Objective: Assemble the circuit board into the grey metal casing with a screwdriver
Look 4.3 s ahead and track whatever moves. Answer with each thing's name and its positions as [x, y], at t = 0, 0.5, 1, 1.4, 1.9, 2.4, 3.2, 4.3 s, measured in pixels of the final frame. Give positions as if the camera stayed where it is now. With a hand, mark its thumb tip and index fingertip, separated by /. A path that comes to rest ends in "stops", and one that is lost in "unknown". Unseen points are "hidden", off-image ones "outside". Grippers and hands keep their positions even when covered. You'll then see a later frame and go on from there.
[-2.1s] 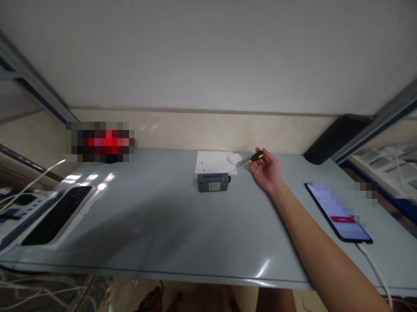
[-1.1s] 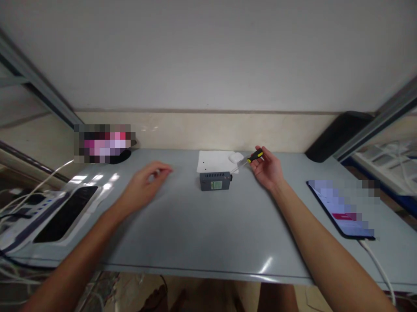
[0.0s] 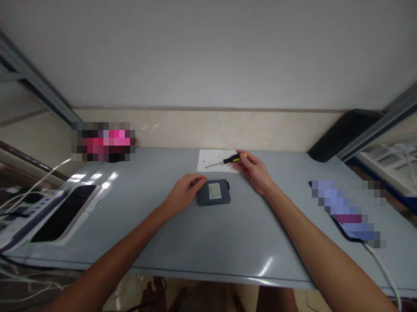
black and yellow screwdriver: [231, 159] [240, 156] [239, 157] [235, 158] [236, 158] [229, 158] [254, 152] [254, 153]
grey metal casing: [213, 192] [217, 187] [219, 179] stops
left hand: [204, 180]/[206, 180] [210, 192]/[209, 184] [205, 167]/[210, 179] [204, 167]/[210, 172] [209, 171]/[212, 171] [210, 177]/[207, 173] [219, 176]/[217, 165] [229, 178]/[228, 170]
right hand: [240, 155]/[238, 153] [250, 147]/[246, 148] [249, 148]/[244, 149] [245, 150]/[240, 150] [246, 149]/[242, 150] [236, 157]/[235, 152] [267, 143]/[261, 144] [266, 147]/[260, 144]

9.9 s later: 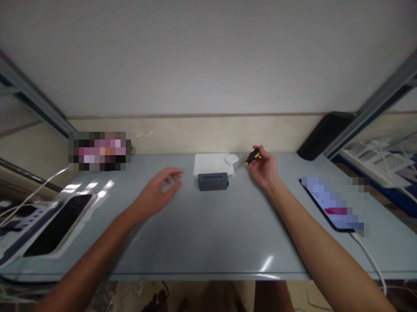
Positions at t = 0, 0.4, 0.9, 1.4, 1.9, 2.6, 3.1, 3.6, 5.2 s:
black and yellow screwdriver: [251, 159] [249, 160] [243, 165] [239, 169] [239, 169] [246, 191] [247, 193] [251, 192] [252, 188]
left hand: [179, 179]/[181, 170] [206, 176]/[208, 173] [205, 175]/[209, 179] [210, 199]/[213, 180] [209, 200]/[210, 177] [200, 196]/[198, 197] [195, 187]/[193, 189] [196, 183]/[192, 186] [192, 180]/[191, 186]
right hand: [259, 145]/[255, 147] [256, 147]/[252, 150] [249, 150]/[245, 153] [242, 154]/[239, 157] [240, 155]/[237, 158] [251, 182]/[247, 180] [252, 185]/[251, 183] [261, 181]/[258, 182] [268, 174]/[259, 182]

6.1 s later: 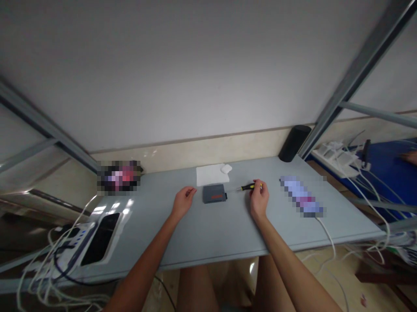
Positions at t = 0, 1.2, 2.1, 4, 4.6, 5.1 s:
black and yellow screwdriver: [248, 187] [225, 175] [229, 178] hidden [236, 181] [233, 182]
grey metal casing: [214, 193] [214, 193] [214, 193] [216, 200] [206, 207] [207, 206]
left hand: [195, 188]/[196, 191] [205, 180]/[204, 176] [204, 180]/[204, 180] [212, 201]/[207, 197] [202, 198]/[210, 195] [201, 197]/[211, 195]
right hand: [258, 180]/[253, 182] [231, 171]/[229, 173] [235, 169]/[232, 174] unknown

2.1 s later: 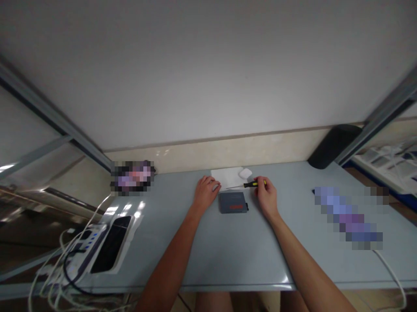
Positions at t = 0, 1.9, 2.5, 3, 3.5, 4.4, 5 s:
black and yellow screwdriver: [250, 185] hidden [258, 189] [255, 190] [253, 192] [253, 191] [249, 198]
grey metal casing: [233, 203] [235, 210] [223, 216] stops
left hand: [220, 185]/[220, 185] [230, 211]/[225, 206] [218, 206]/[227, 204] [217, 204]/[229, 203] [229, 204]/[230, 204] [231, 201]/[228, 204] [232, 201]/[229, 205]

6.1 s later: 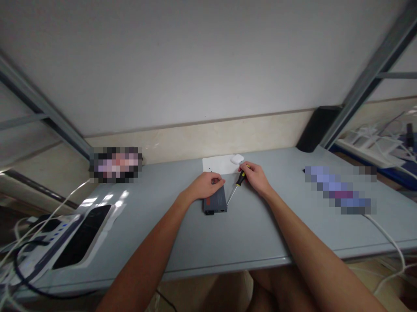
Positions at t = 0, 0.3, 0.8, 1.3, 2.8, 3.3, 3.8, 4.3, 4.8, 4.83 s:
black and yellow screwdriver: [240, 179] [241, 179] [239, 179] [241, 179] [241, 166] [240, 167] [240, 165] [235, 166] stops
grey metal casing: [214, 199] [214, 199] [214, 200] [214, 199] [226, 196] stops
left hand: [225, 181]/[220, 188] [225, 181]/[221, 188] [225, 181]/[221, 188] [225, 181]/[220, 188] [216, 174]/[215, 170] [215, 174]/[216, 175] [209, 171]/[209, 172] [213, 172]/[213, 170] [210, 170]/[211, 171] [210, 170]/[211, 171]
right hand: [240, 165]/[239, 173] [240, 164]/[239, 173] [238, 165]/[238, 173] [239, 165]/[238, 172] [248, 154]/[245, 162] [246, 155]/[243, 163] [246, 156]/[243, 163] [239, 160]/[238, 164] [243, 158]/[240, 163] [243, 158]/[240, 163]

